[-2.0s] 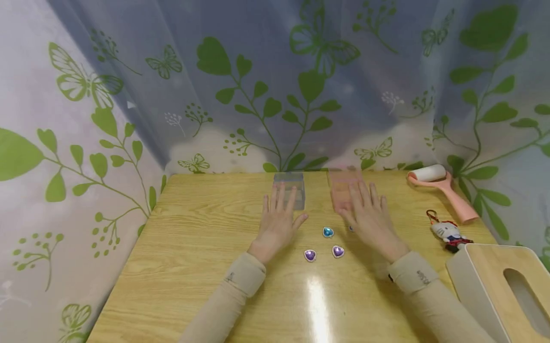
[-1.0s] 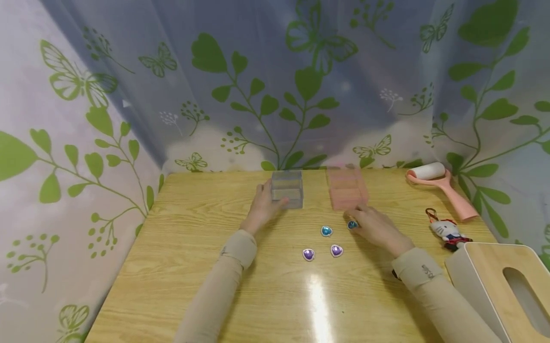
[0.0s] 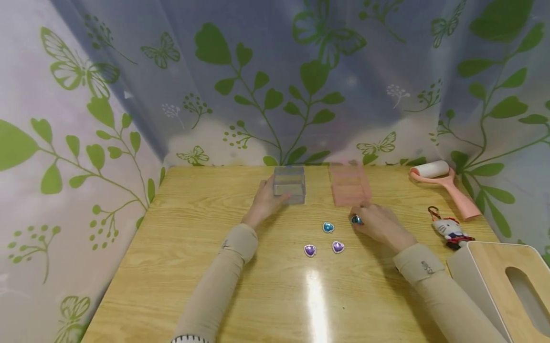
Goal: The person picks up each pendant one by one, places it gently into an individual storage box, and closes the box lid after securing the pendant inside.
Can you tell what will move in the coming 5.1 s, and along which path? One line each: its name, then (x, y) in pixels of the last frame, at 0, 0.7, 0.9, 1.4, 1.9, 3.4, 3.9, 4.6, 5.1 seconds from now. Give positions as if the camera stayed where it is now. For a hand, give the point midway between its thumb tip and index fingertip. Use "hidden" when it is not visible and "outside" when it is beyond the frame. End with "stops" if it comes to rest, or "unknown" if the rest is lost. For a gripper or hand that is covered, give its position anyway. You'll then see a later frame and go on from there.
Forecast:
blue heart pendant: (356, 219) (355, 218) (353, 215) (337, 197) (320, 184) (287, 184) (283, 186) (282, 191) (282, 191)
right hand: (350, 219) (349, 216) (347, 213) (331, 196) (316, 184) (284, 183) (282, 185) (289, 173) (311, 177)

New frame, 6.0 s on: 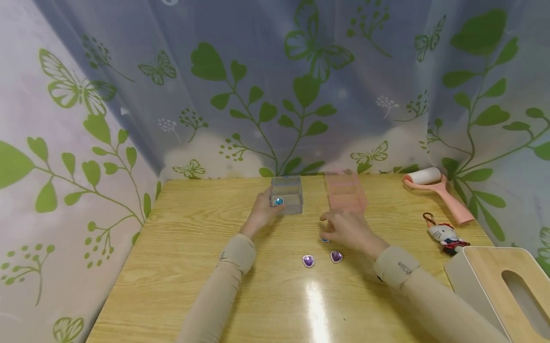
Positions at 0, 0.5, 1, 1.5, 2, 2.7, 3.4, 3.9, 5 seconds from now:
blue heart pendant: (325, 238) (326, 236) (326, 231) (321, 210) (306, 196) (293, 194) (290, 198) (295, 202) (295, 202)
right hand: (318, 226) (323, 237) (323, 230) (318, 210) (302, 196) (290, 193) (289, 197) (295, 186) (345, 185)

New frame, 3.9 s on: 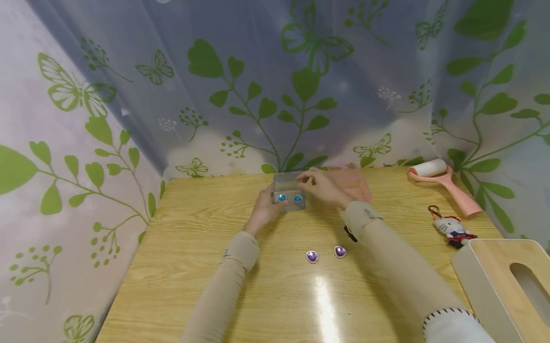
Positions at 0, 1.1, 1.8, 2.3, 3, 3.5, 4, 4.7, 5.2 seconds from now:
purple heart pendant: (339, 252) (339, 252) (339, 252) (340, 250) (341, 245) (334, 209) (332, 190) (339, 189) (340, 188)
left hand: (280, 191) (280, 189) (335, 238) (338, 249) (338, 242) (333, 210) (332, 190) (337, 187) (339, 187)
right hand: (297, 182) (348, 180) (350, 183) (349, 183) (350, 183) stops

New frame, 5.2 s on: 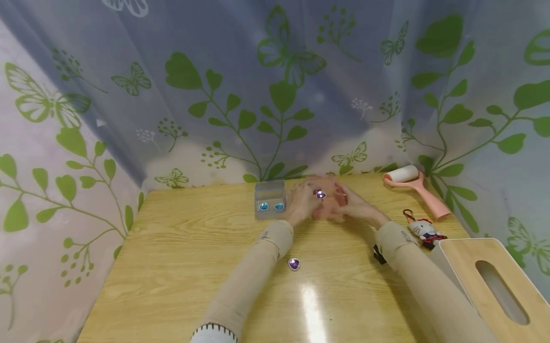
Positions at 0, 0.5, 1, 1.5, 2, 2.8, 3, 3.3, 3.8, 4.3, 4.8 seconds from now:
purple heart pendant: (294, 264) (294, 264) (294, 264) (294, 264) (294, 264) (294, 264) (293, 263) (293, 262) (296, 255) (302, 231) (311, 211)
left hand: (320, 194) (318, 194) (314, 186) (306, 193) (301, 227) (297, 256) (295, 259) (295, 260) (296, 253) (302, 230) (310, 212)

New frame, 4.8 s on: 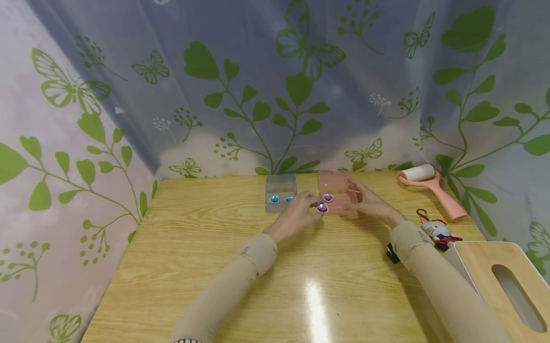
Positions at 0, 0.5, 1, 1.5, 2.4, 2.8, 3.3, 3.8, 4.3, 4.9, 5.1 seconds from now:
purple heart pendant: (322, 207) (331, 196) (335, 193) (341, 194) (344, 205) stops
left hand: (321, 207) (328, 196) (334, 193) (343, 197) (322, 173) (311, 172) (316, 170) (318, 170) (318, 173) (323, 179) (322, 181)
right hand: (343, 190) (341, 190) (341, 189) (341, 189) (342, 181) (345, 171) (346, 170) (347, 169) (347, 170) (344, 176) (342, 181)

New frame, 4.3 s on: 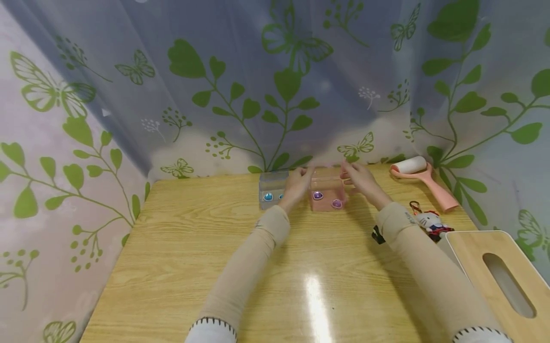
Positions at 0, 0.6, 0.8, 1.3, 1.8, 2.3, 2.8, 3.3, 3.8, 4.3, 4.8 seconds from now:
left hand: (311, 170) (316, 175) (315, 177) (316, 185) (316, 187) (316, 181) (270, 167) (260, 174) (261, 173) stops
right hand: (339, 166) (337, 172) (334, 176) (334, 183) (334, 187) (334, 184) (303, 165) unknown

